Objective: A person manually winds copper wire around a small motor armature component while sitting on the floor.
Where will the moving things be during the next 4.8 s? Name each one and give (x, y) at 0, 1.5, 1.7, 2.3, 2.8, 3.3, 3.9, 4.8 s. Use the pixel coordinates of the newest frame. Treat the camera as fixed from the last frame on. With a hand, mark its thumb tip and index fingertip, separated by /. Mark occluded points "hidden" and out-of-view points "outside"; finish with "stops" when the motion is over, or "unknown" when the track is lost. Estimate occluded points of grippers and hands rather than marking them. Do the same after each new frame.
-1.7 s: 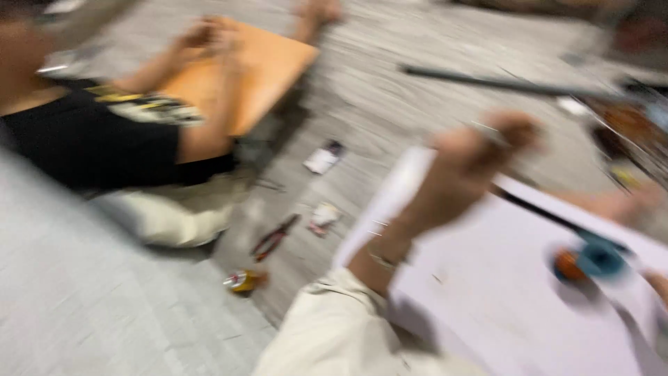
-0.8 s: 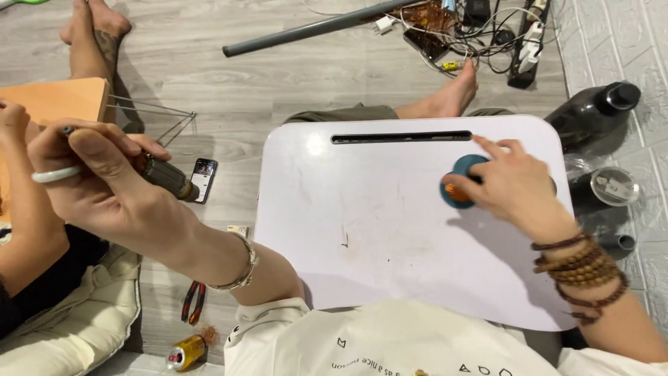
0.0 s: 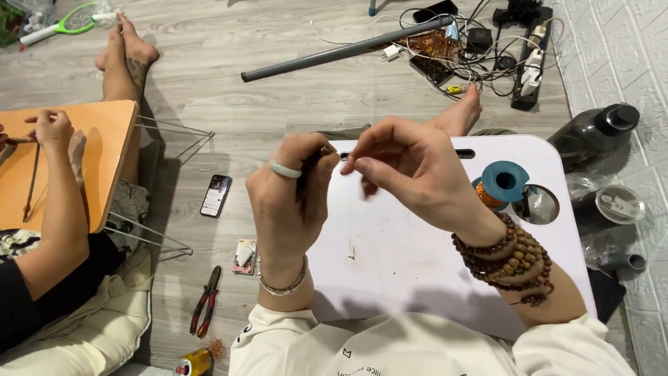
small motor armature: (310, 170) (365, 175) (368, 176) (361, 184) (342, 180) (253, 175) (247, 193) (384, 178)
thin copper wire strand: (343, 159) (381, 163) (384, 163) (387, 162) (377, 153) (336, 146) (302, 185) (394, 176)
left hand: (335, 150)/(329, 147) (372, 169)/(375, 167) (374, 170)/(377, 168) (369, 181)/(369, 178) (349, 177)/(350, 174) (270, 159)/(272, 155) (267, 173)/(272, 170) (394, 173)/(396, 173)
right hand: (363, 170)/(358, 152) (382, 144)/(381, 150) (386, 143)/(384, 150) (395, 143)/(395, 149) (400, 140)/(398, 144) (403, 136)/(401, 135) (422, 132)/(415, 107) (398, 179)/(391, 171)

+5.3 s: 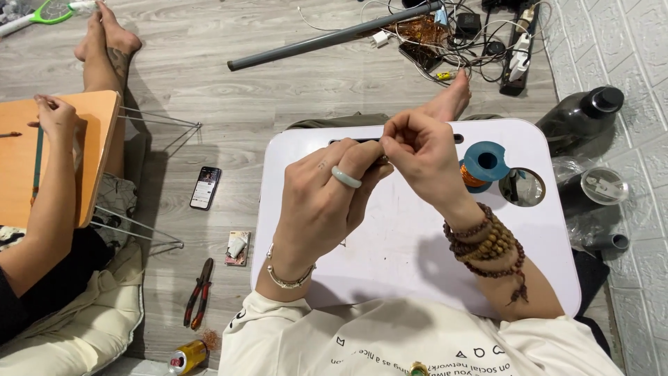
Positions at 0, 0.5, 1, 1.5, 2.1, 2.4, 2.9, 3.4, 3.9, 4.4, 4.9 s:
small motor armature: (380, 161) (350, 161) (294, 160) (241, 162) (368, 162) (384, 169) (366, 175) (389, 159) (421, 199) (429, 208) (413, 209)
thin copper wire strand: (383, 149) (370, 143) (357, 136) (350, 140) (364, 147) (375, 153) (399, 165) (413, 177) (443, 165) (438, 164) (419, 171)
left hand: (389, 158)/(389, 155) (362, 158)/(362, 156) (310, 149)/(312, 149) (257, 147)/(263, 144) (372, 156)/(376, 155) (391, 177)/(384, 163) (380, 179)/(383, 173) (387, 170)/(393, 158) (417, 202)/(413, 197) (420, 213)/(416, 208) (405, 219)/(407, 205)
right hand: (381, 141)/(380, 143) (380, 129)/(381, 131) (395, 124)/(395, 123) (425, 129)/(428, 131) (410, 154)/(381, 129) (394, 190)/(384, 176) (406, 173)/(408, 163) (423, 186)/(423, 181) (441, 195)/(443, 191) (444, 195)/(444, 191) (434, 196)/(434, 187)

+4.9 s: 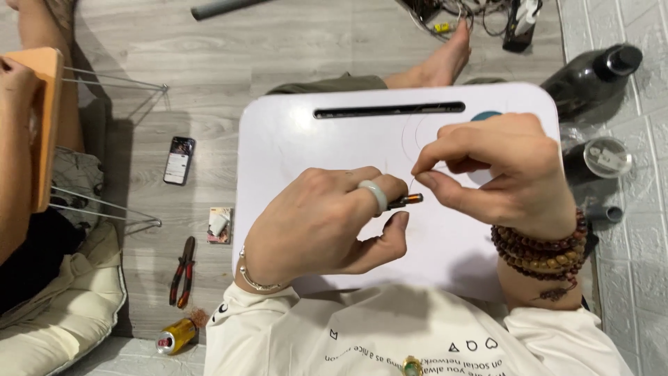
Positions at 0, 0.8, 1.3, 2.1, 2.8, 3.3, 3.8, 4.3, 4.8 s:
small motor armature: (403, 201) (406, 160) (421, 191) (388, 161) (399, 176) (409, 200) (407, 211) (382, 188) (383, 174)
thin copper wire strand: (410, 157) (417, 146) (424, 154) (402, 140) (415, 144) (413, 162) (400, 166) (407, 163) (407, 152)
left hand: (394, 211)/(396, 197) (399, 166)/(389, 154) (410, 188)/(405, 178) (382, 171)/(376, 156) (396, 184)/(383, 169) (397, 200)/(389, 195) (393, 212)/(390, 202) (379, 195)/(372, 194) (377, 184)/(373, 185)
right hand: (426, 183)/(426, 175) (431, 175)/(429, 172) (435, 170)/(437, 166) (409, 174)/(410, 164) (419, 170)/(417, 168) (424, 184)/(425, 180) (422, 204)/(418, 196) (409, 199)/(408, 195) (408, 186)/(407, 183)

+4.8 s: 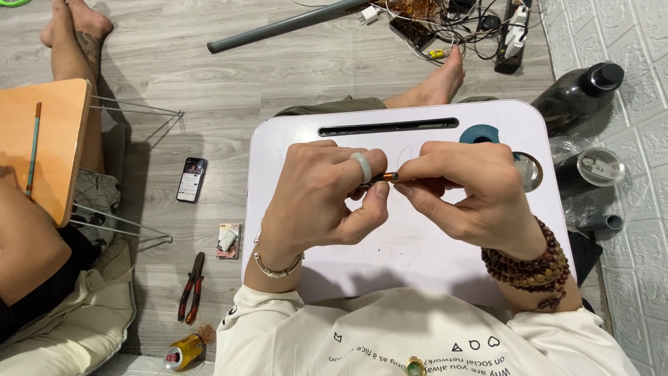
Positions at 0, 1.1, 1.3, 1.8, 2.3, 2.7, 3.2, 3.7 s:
small motor armature: (381, 178) (382, 173) (385, 166) (387, 165) (396, 183) (400, 186) (390, 182) (382, 185)
left hand: (375, 187)/(371, 188) (378, 181)/(383, 185) (382, 173)/(392, 175) (383, 176)/(393, 174) (386, 189)/(386, 190) (389, 189)/(386, 189) (385, 192)/(382, 190) (378, 191)/(374, 191)
right hand: (405, 189)/(404, 186) (409, 179)/(405, 175) (407, 171)/(408, 166) (413, 165)/(412, 156) (410, 163)/(411, 155) (416, 166)/(418, 159) stops

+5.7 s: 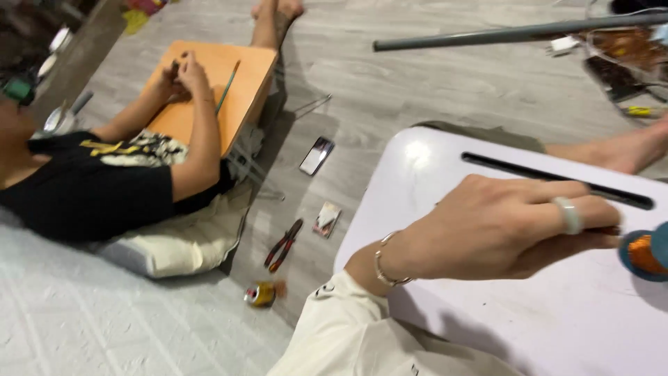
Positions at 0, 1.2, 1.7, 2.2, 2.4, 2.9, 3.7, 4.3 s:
small motor armature: (611, 231) (449, 193) (456, 189) (575, 223) (570, 219) (548, 188) (569, 195) (570, 232)
thin copper wire strand: hidden hidden hidden (619, 253) (599, 242) (559, 206) (578, 214) (583, 220)
left hand: (601, 240)/(611, 223) (597, 234)/(565, 231) (592, 234)/(594, 229) (578, 232)/(576, 223) (569, 228)/(574, 216) (551, 202)/(557, 187) (557, 201)/(560, 185) (561, 234)/(557, 218)

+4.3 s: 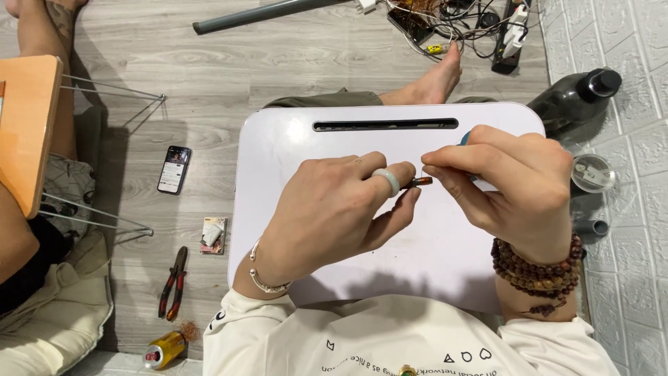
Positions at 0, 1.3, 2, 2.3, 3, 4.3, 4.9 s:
small motor armature: (416, 183) (396, 165) (400, 148) (399, 151) (401, 153) (375, 161) (363, 172)
thin copper wire strand: (423, 169) (415, 157) (426, 154) (428, 157) (424, 154) (412, 147) (446, 186)
left hand: (410, 187)/(404, 174) (394, 171)/(384, 170) (408, 154)/(420, 153) (405, 155)/(419, 156) (405, 157)/(415, 156) (386, 161)/(389, 152) (392, 173)/(395, 158)
right hand: (429, 164)/(431, 159) (416, 180)/(422, 171) (432, 150)/(437, 144) (435, 152)/(438, 145) (431, 163)/(435, 154) (420, 163)/(412, 138) outside

